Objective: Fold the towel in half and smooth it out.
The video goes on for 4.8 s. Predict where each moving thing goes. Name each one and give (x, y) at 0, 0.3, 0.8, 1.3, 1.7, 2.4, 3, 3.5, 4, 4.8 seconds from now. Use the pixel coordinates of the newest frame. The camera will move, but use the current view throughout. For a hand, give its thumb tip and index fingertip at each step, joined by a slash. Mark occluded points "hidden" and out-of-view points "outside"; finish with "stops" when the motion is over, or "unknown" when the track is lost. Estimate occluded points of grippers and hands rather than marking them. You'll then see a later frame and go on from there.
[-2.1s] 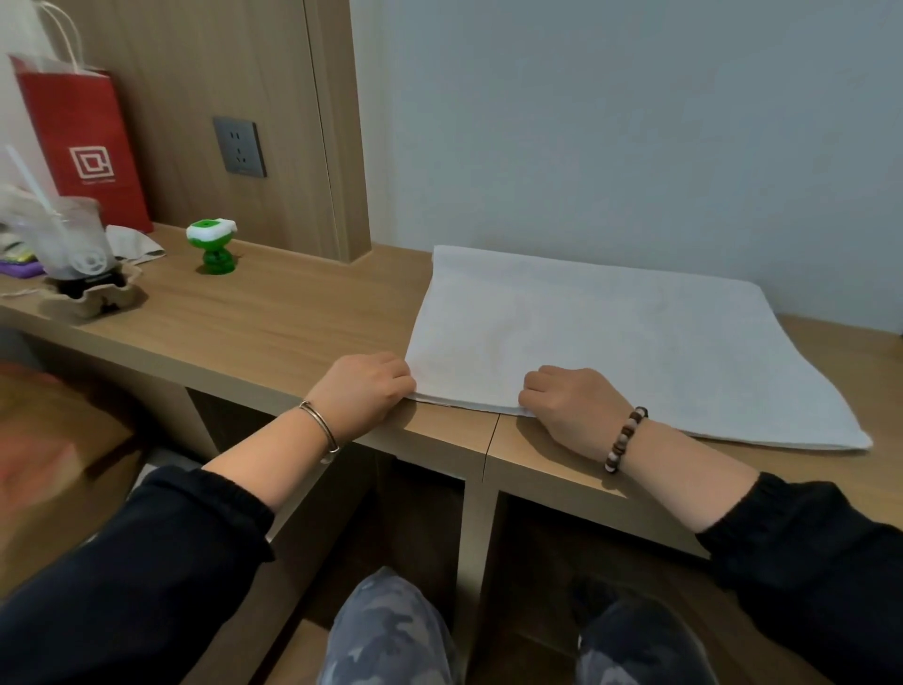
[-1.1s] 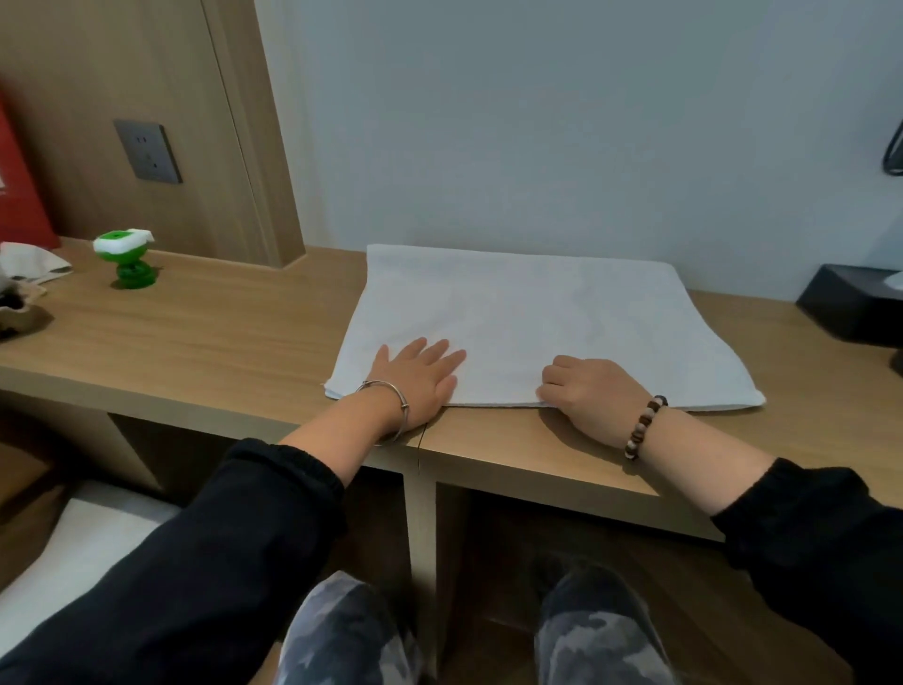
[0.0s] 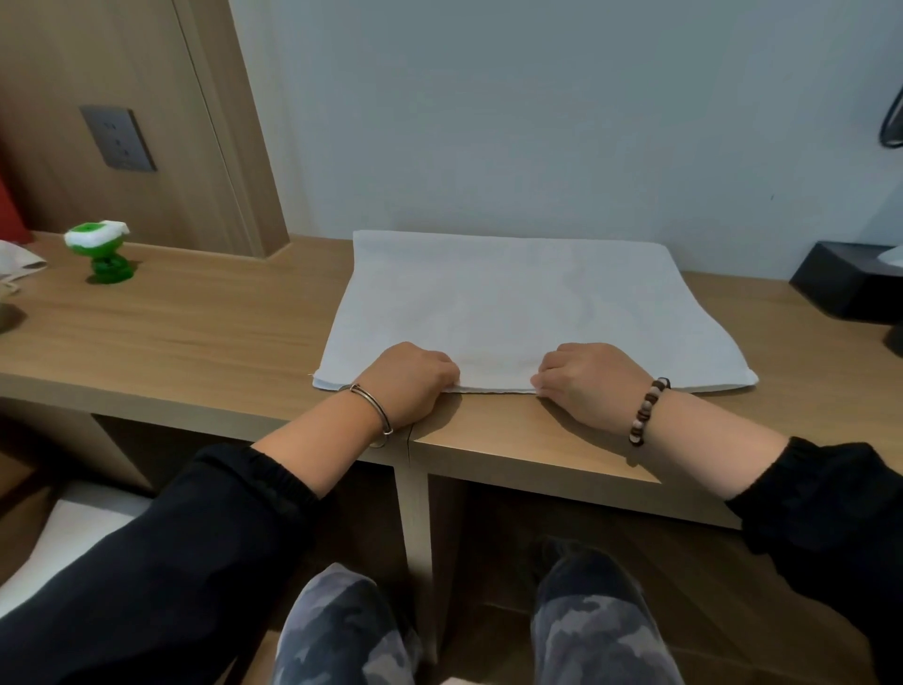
white towel: (519, 308) (520, 308) (512, 319) (507, 323) (556, 335) (577, 347) (574, 342) (560, 337) (566, 340) (560, 348)
left hand: (444, 371)/(450, 375) (467, 367)/(440, 383) (448, 335)/(430, 339) (444, 340)/(437, 334) (482, 368)/(468, 354) (432, 352)/(432, 339) (383, 281)/(383, 287) (377, 260)/(382, 274) (379, 272)/(376, 267) (463, 302)/(451, 281)
right hand: (533, 376)/(535, 387) (525, 375)/(531, 385) (574, 361)/(576, 378) (516, 336)/(514, 317) (561, 332)/(564, 326) (453, 311)/(456, 288) (454, 311)/(457, 282) (452, 313)/(456, 284) (437, 319)/(443, 304) (487, 254)/(486, 272)

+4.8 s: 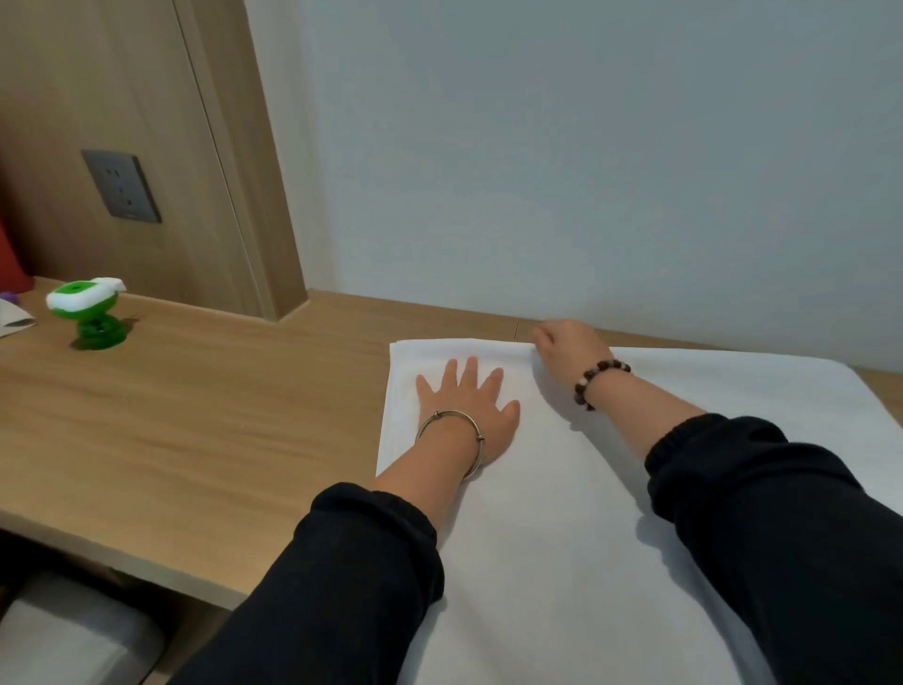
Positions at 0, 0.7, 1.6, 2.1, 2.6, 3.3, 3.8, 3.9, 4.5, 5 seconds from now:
white towel: (649, 483) (639, 474) (630, 470) (627, 470) (627, 472) (625, 467) (623, 466) (623, 466) (610, 477) (572, 478)
left hand: (510, 397)/(495, 363) (510, 397)/(493, 361) (510, 397)/(493, 363) (510, 397)/(495, 364) (511, 398)/(496, 364) (511, 396)/(496, 362) (506, 394)/(486, 359) (502, 391)/(478, 356) (474, 374)/(457, 347) (530, 389)/(510, 358)
right hand: (542, 334)/(540, 357) (529, 346)/(540, 353) (523, 344)/(542, 343) (512, 342)/(531, 352) (522, 335)/(524, 339) (513, 351)/(526, 348) (520, 312)/(518, 307) (501, 346)/(498, 332) (579, 359)/(572, 333) (541, 365)/(541, 340)

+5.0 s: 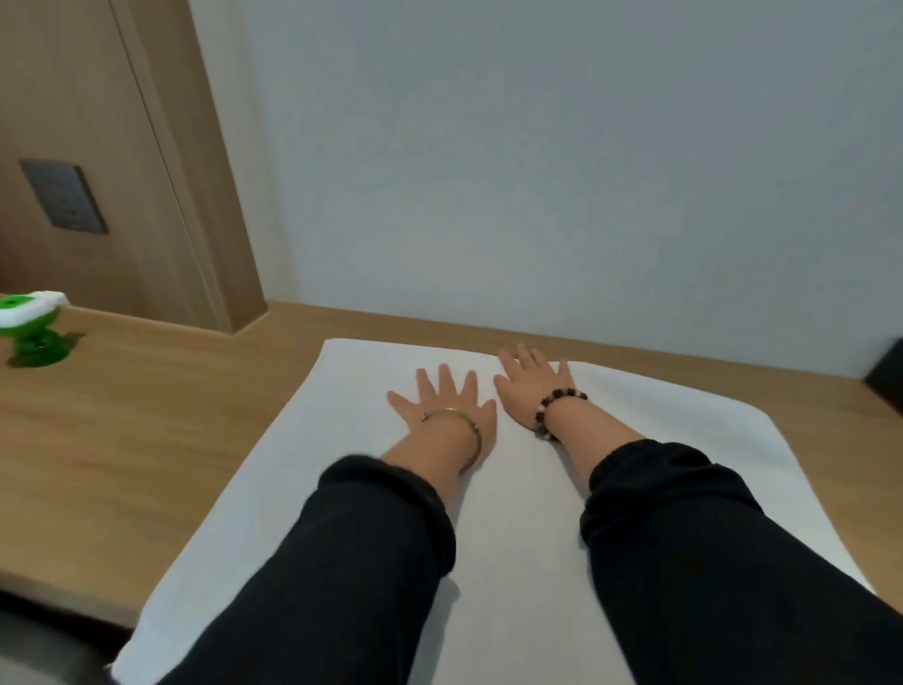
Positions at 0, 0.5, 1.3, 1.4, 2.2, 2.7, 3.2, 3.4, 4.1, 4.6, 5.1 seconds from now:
white towel: (525, 487) (509, 490) (405, 517) (393, 514) (394, 516) (390, 506) (395, 513) (408, 483) (414, 439) (415, 456) (414, 466)
left hand: (486, 399)/(468, 368) (478, 394)/(466, 365) (484, 434)/(478, 397) (473, 434)/(470, 397) (468, 434)/(467, 398) (469, 434)/(466, 396) (468, 427)/(463, 391) (474, 404)/(465, 373) (510, 435)/(497, 395) (510, 463)/(502, 419) (498, 547)/(500, 479)
right hand: (499, 375)/(501, 349) (562, 384)/(572, 359) (530, 400)/(533, 406) (568, 397)/(546, 394) (617, 483)/(571, 449) (660, 428)/(640, 429) (626, 422)/(643, 441) (633, 392)/(641, 388) (582, 416)/(572, 390) (576, 489)/(578, 440) (544, 488)/(548, 441)

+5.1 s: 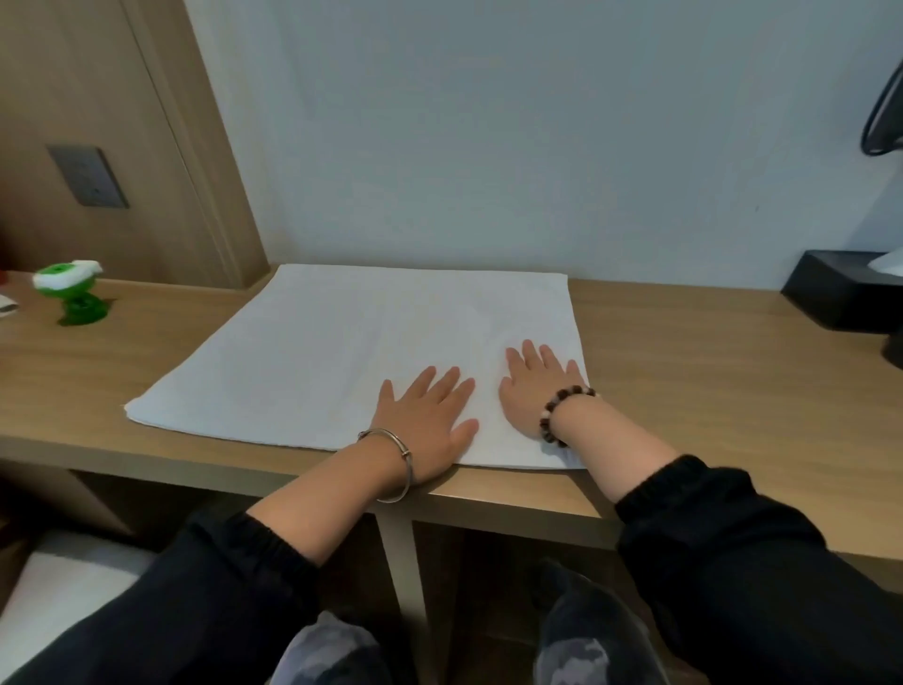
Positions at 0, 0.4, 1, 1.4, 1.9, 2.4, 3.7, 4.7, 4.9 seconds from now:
white towel: (402, 356) (404, 357) (447, 369) (449, 369) (477, 372) (482, 378) (482, 411) (518, 419) (517, 414)
left hand: (471, 416)/(473, 373) (415, 382)/(412, 351) (493, 373)/(488, 353) (502, 358)/(492, 330) (431, 365)/(405, 344) (434, 349)/(416, 332) (450, 376)/(424, 382) (450, 307)/(447, 290) (447, 291)/(443, 278)
right hand: (507, 377)/(512, 348) (494, 378)/(491, 349) (588, 334)/(586, 344) (586, 347)/(588, 326) (592, 377)/(623, 342) (475, 310)/(479, 295) (513, 363)/(532, 324) (567, 307)/(573, 293) (568, 297)/(570, 292)

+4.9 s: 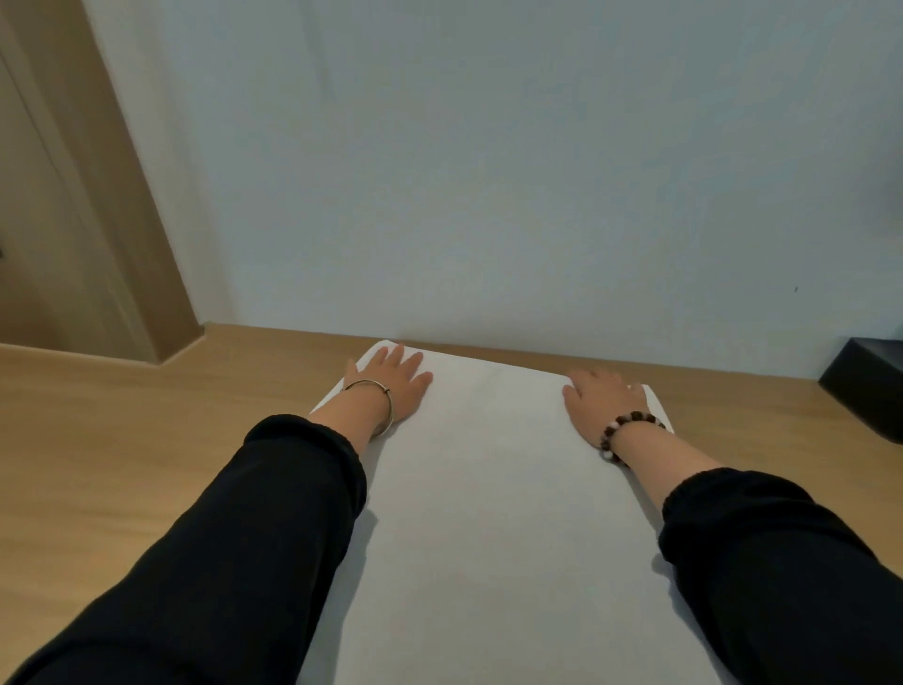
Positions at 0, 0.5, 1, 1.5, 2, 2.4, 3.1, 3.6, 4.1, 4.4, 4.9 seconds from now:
white towel: (508, 537) (512, 522) (504, 480) (502, 407) (537, 464) (531, 462) (527, 470) (529, 474) (525, 477) (522, 486) (518, 488)
left hand: (422, 372)/(417, 350) (380, 353)/(373, 349) (352, 311)/(361, 318) (329, 270)/(336, 274) (337, 459)/(358, 442) (383, 522)/(385, 520) (392, 561)/(399, 551) (313, 624)/(330, 568) (314, 628)/(353, 548) (300, 633)/(342, 552) (290, 625)/(343, 561)
right hand: (571, 384)/(572, 374) (571, 384)/(601, 381) (631, 326)/(624, 340) (654, 266)/(652, 261) (754, 447)/(754, 432) (608, 504)/(572, 470) (555, 515)/(532, 499) (398, 545)/(386, 530) (420, 543)/(402, 526) (371, 574)/(353, 544) (377, 562)/(373, 573)

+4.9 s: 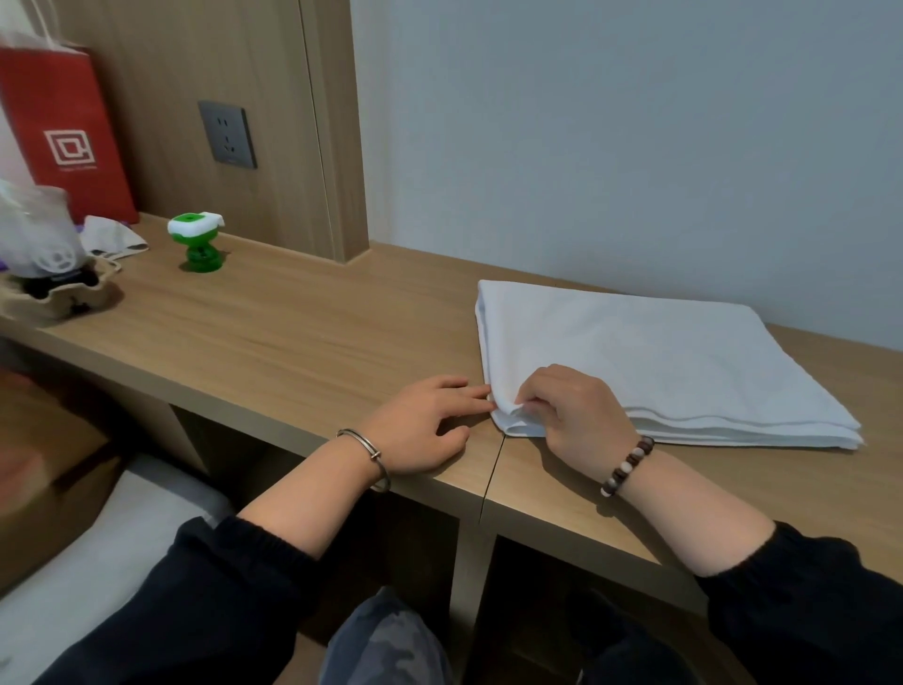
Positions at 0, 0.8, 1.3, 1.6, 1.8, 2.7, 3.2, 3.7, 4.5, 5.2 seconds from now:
white towel: (645, 360) (646, 361) (644, 362) (647, 365) (648, 365) (642, 366) (613, 371) (614, 374) (560, 369) (549, 369)
left hand: (465, 425)/(500, 396) (469, 435)/(506, 391) (479, 445)/(513, 415) (486, 438)/(509, 417) (527, 432)/(519, 412) (536, 422)/(547, 409) (551, 376)/(548, 371) (554, 390)/(560, 356) (554, 382)/(553, 356) (550, 385)/(549, 353)
right hand: (528, 397)/(523, 405) (527, 411)/(514, 410) (565, 408)/(555, 407) (581, 416)/(581, 426) (584, 422)/(579, 433) (623, 420)/(608, 415) (601, 433)/(583, 422) (612, 440)/(600, 445) (611, 437)/(596, 435) (730, 427)/(709, 424)

